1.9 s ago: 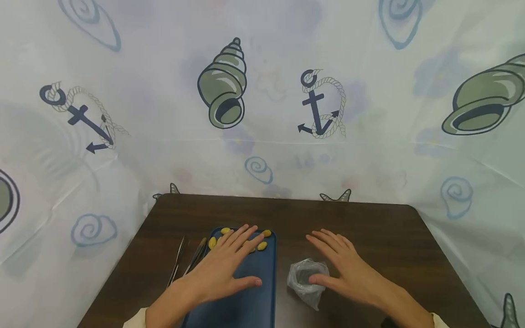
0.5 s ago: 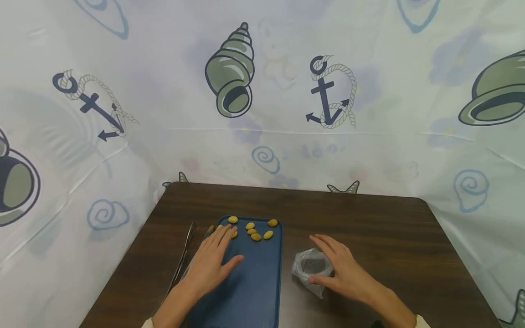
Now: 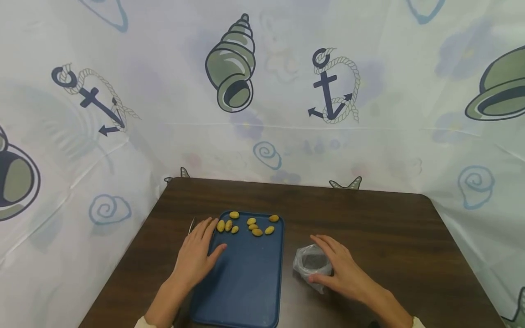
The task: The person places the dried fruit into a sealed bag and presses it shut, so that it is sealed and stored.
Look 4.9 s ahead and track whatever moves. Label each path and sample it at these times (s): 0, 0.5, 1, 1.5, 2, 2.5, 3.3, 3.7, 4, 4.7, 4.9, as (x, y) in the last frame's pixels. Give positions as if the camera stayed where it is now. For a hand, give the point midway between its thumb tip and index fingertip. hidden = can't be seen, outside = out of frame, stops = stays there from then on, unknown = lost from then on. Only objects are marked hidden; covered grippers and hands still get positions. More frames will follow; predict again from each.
metal tongs: (193, 246) (193, 246) (193, 246) (199, 238) (203, 234) (204, 234) (206, 233) (212, 232) (214, 231) (218, 227) (219, 226)
yellow oval dried fruit: (221, 226) (221, 226) (221, 226) (221, 226) (221, 226) (221, 226) (221, 226) (221, 226) (223, 221) (226, 216) (228, 216)
left hand: (215, 232) (198, 231) (187, 237) (186, 240) (190, 234) (196, 234) (198, 234) (202, 234) (203, 234) stops

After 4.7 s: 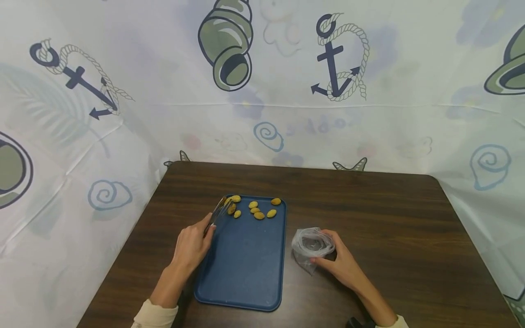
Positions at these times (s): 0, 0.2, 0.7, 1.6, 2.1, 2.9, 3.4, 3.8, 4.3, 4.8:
metal tongs: (216, 217) (217, 216) (225, 219) (237, 221) (243, 224) (256, 225) (267, 231) (271, 233) (280, 236) (286, 240)
yellow oval dried fruit: (227, 202) (229, 202) (240, 205) (253, 207) (260, 210) (274, 213) (284, 217) (289, 220) (298, 225) (305, 230)
left hand: (206, 219) (208, 220) (215, 223) (227, 226) (235, 229) (248, 230) (256, 235) (261, 237) (270, 240) (276, 243)

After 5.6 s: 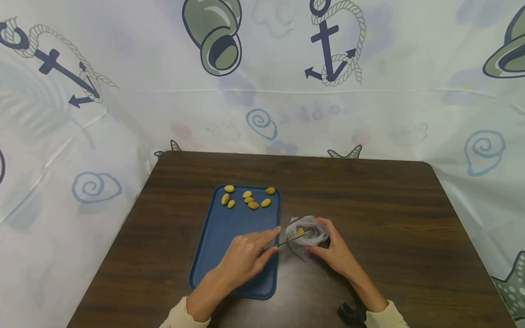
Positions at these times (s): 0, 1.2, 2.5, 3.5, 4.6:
metal tongs: (283, 238) (266, 223) (258, 213) (256, 212) (253, 210)
left hand: (273, 239) (257, 225) (249, 216) (248, 214) (245, 214)

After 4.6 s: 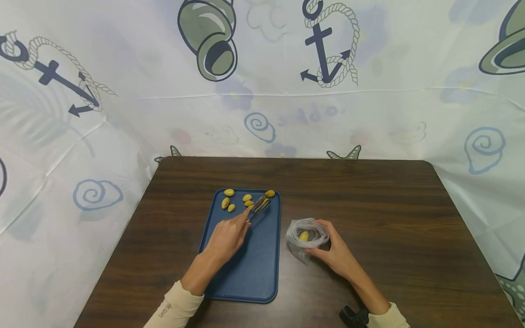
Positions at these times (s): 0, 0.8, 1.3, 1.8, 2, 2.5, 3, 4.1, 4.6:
metal tongs: (253, 213) (258, 213) (263, 214) (272, 221) (275, 221) (282, 226) (288, 233) (282, 229) (276, 227)
yellow oval dried fruit: (264, 203) (272, 199) (278, 201) (288, 208) (291, 209) (298, 214) (306, 222) (302, 236) (302, 236)
left hand: (244, 217) (249, 218) (252, 221) (261, 227) (264, 228) (271, 232) (277, 236) (271, 233) (266, 230)

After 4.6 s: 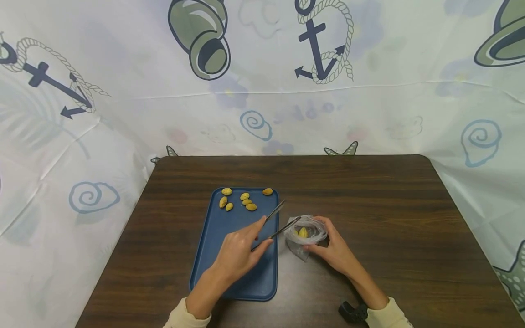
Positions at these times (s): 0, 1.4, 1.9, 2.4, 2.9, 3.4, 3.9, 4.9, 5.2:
metal tongs: (273, 226) (258, 218) (255, 216) (251, 213) (248, 213) (243, 215) (243, 216) (249, 212) (252, 213)
brownish-yellow oval dried fruit: (251, 207) (251, 207) (251, 207) (251, 207) (251, 207) (251, 207) (250, 206) (262, 201) (264, 202)
left hand: (263, 229) (247, 224) (245, 221) (241, 218) (238, 218) (234, 218) (234, 218) (241, 216) (243, 217)

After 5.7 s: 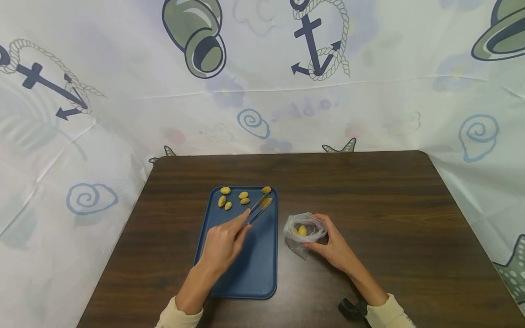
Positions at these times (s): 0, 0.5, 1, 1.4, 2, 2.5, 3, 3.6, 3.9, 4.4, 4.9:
metal tongs: (253, 215) (261, 218) (267, 223) (275, 226) (282, 230) (286, 230) (280, 225) (272, 219) (268, 213) (264, 207) (259, 201)
brownish-yellow oval dried fruit: (266, 202) (275, 206) (282, 211) (289, 215) (297, 220) (300, 230) stops
left hand: (245, 220) (251, 223) (258, 227) (264, 230) (273, 233) (276, 234) (268, 229) (262, 223) (256, 218) (253, 211) (248, 205)

